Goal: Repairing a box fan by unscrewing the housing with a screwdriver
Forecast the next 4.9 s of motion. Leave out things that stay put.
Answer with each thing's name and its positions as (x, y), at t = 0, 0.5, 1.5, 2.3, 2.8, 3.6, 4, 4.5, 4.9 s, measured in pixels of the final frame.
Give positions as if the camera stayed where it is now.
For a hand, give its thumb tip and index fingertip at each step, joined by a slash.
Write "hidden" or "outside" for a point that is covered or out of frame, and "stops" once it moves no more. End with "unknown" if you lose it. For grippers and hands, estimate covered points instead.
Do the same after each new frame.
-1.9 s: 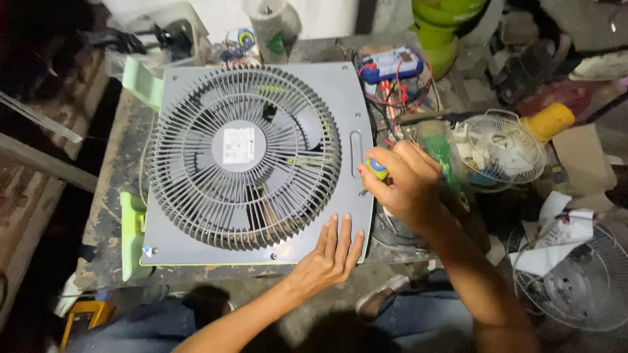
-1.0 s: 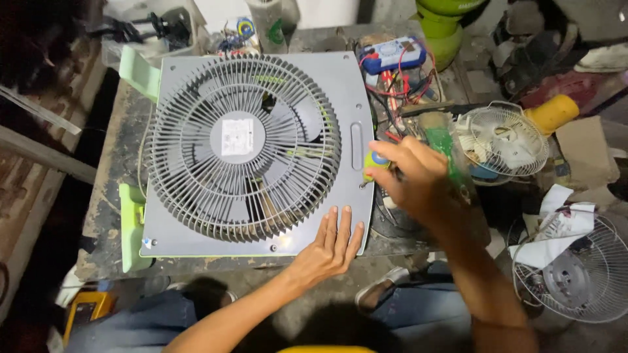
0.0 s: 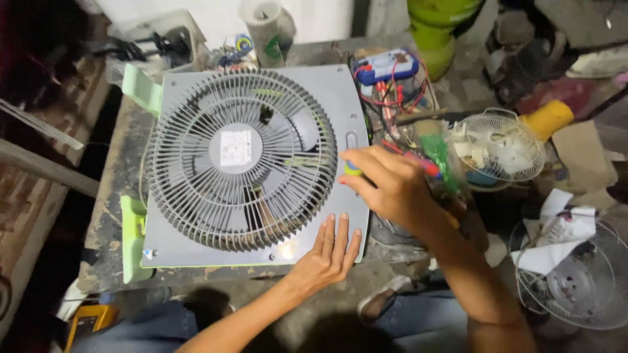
lime green screwdriver with blue cap: (353, 171) (364, 166) (369, 178) (367, 181) (357, 173) (414, 177) (402, 204) (407, 231) (402, 232)
left hand: (350, 253)/(359, 232) (352, 251)/(360, 231) (343, 247)/(359, 231) (344, 250)/(358, 234) (347, 251)/(359, 234) (345, 255)/(356, 236) (360, 264)/(354, 232) (347, 246)/(332, 221) (236, 221)/(238, 226)
right hand: (339, 178)/(345, 159) (353, 154)/(361, 146) (370, 177)/(355, 162) (373, 184)/(355, 159) (358, 177)/(342, 150) (396, 183)/(386, 169) (377, 195)/(369, 186) (375, 211)/(375, 189) (369, 217)/(371, 193)

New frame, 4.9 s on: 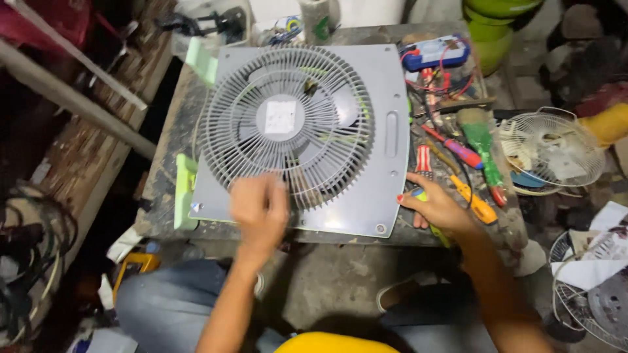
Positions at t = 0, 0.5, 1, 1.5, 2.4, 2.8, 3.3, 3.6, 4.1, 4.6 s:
gray and green box fan: (294, 137) (294, 137) (294, 137) (298, 135) (301, 126) (296, 108) (257, 114) (244, 145) (244, 166) (245, 159)
lime green screwdriver with blue cap: (432, 218) (425, 222) (461, 191) (444, 159) (442, 172) (466, 124) (439, 86) (405, 98) (369, 105) (387, 107)
left hand: (275, 180)/(277, 185) (181, 146)/(185, 150) (207, 143)/(211, 150) (201, 147)/(196, 143) (199, 129)/(207, 126) (182, 116)/(180, 122) (143, 146)/(160, 141) (140, 208)/(144, 191) (165, 232)/(166, 230) (157, 219)/(171, 222)
right hand: (400, 199)/(404, 177) (399, 195)/(400, 188) (438, 179)/(428, 170) (419, 158)/(422, 164) (408, 145)/(414, 131) (426, 93)/(430, 87) (398, 64)/(386, 45) (368, 87)/(353, 61) (338, 99)/(321, 83) (346, 67)/(359, 88)

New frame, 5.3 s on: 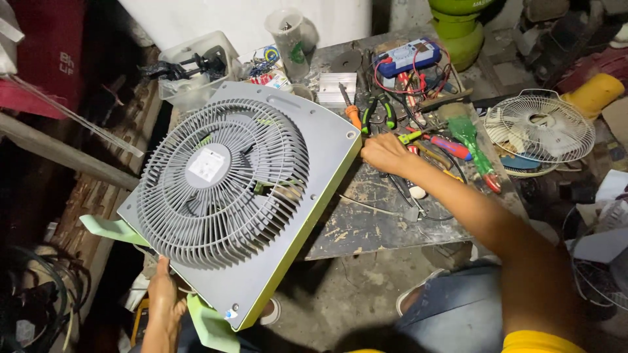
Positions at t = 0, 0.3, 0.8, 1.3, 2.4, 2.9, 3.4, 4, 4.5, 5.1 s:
gray and green box fan: (232, 190) (232, 190) (232, 189) (237, 189) (271, 185) (288, 179) (293, 187) (297, 192) (291, 182) (281, 196)
lime green screwdriver with blue cap: (408, 137) (407, 137) (405, 136) (458, 130) hidden (459, 203) (444, 225) (427, 251) (423, 236) (420, 208)
left hand: (162, 257)/(178, 258) (163, 255)/(181, 258) (164, 257)/(181, 256) (173, 265)/(192, 269) (255, 280)/(265, 282) (283, 276)/(286, 271) (283, 296)/(295, 300) (196, 206)/(204, 212) (201, 188)/(210, 201) (195, 231)/(213, 240)
right hand: (378, 153)/(375, 154) (378, 150)/(374, 157) (376, 160)/(379, 154) (438, 140)/(432, 137) (446, 187)/(445, 180) (435, 202)/(436, 199) (393, 243)/(393, 239) (398, 221)/(398, 220) (392, 201)/(392, 193) (378, 184)/(380, 180)

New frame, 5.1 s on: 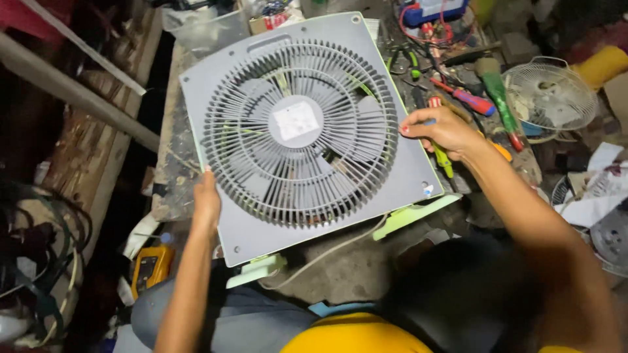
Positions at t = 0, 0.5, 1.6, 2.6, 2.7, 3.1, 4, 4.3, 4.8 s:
gray and green box fan: (302, 139) (314, 146) (311, 141) (321, 141) (316, 141) (296, 143) (313, 140) (303, 141) (307, 143)
lime green screwdriver with blue cap: (442, 155) (447, 162) (257, 83) (217, 103) (218, 102) (211, 100) (207, 101) (209, 102) (212, 101)
left hand: (212, 171)/(228, 184) (214, 171)/(224, 201) (216, 140)/(224, 143) (223, 148)/(229, 145) (221, 148)/(229, 147) (221, 171)/(216, 166) (232, 171)/(231, 165) (224, 171)/(222, 160) (225, 168)/(220, 162)
right hand: (402, 130)/(403, 127) (410, 140)/(410, 140) (214, 112)/(212, 106) (205, 154)/(211, 150) (205, 153)/(210, 149) (197, 156)/(203, 153) (198, 153)/(204, 156) (200, 152)/(206, 151) (198, 157)/(206, 152)

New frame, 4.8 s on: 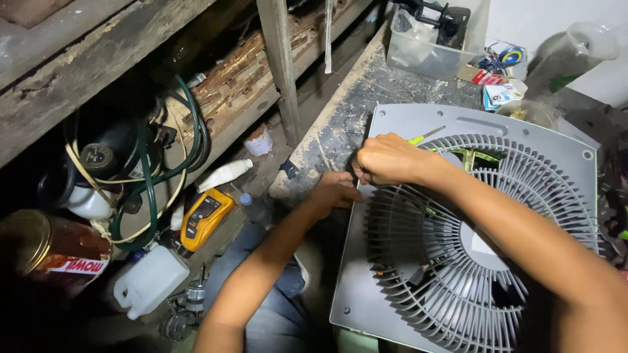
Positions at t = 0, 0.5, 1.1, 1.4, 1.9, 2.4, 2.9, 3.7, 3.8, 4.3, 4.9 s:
lime green screwdriver with blue cap: (416, 141) (416, 141) (420, 139) (392, 120) (393, 152) (399, 158) (397, 159) (395, 160) (394, 160) (380, 160) (384, 152)
right hand: (361, 181)/(370, 179) (363, 182)/(371, 178) (366, 177)/(373, 180) (384, 135)/(365, 122) (387, 153)/(385, 133) (404, 150)/(405, 134) (404, 151)/(406, 139) (401, 154)/(403, 141) (399, 152)/(402, 139) (379, 157)/(372, 146) (387, 140)/(383, 120)

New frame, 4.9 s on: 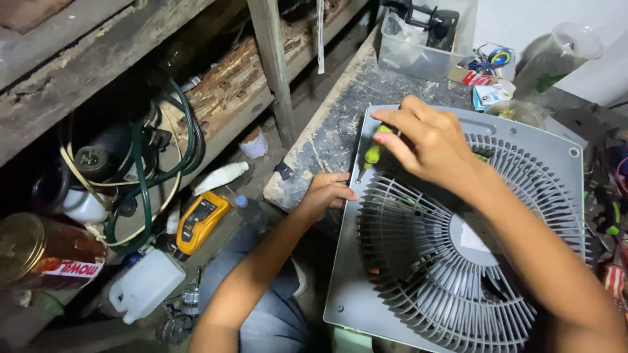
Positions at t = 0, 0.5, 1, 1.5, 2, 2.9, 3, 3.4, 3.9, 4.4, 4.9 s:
lime green screwdriver with blue cap: (376, 148) (381, 146) (378, 148) (387, 158) (382, 160) (379, 150) (379, 151) (381, 160) (375, 152) (375, 159) (376, 161)
right hand: (379, 136)/(375, 117) (385, 131)/(388, 116) (375, 138)/(386, 117) (392, 148)/(383, 131) (384, 146)/(389, 130) (382, 140)/(387, 120) (380, 140)/(392, 123) (377, 149)/(376, 126) (367, 150)/(380, 127) (373, 155)/(368, 131) (379, 158)/(360, 140)

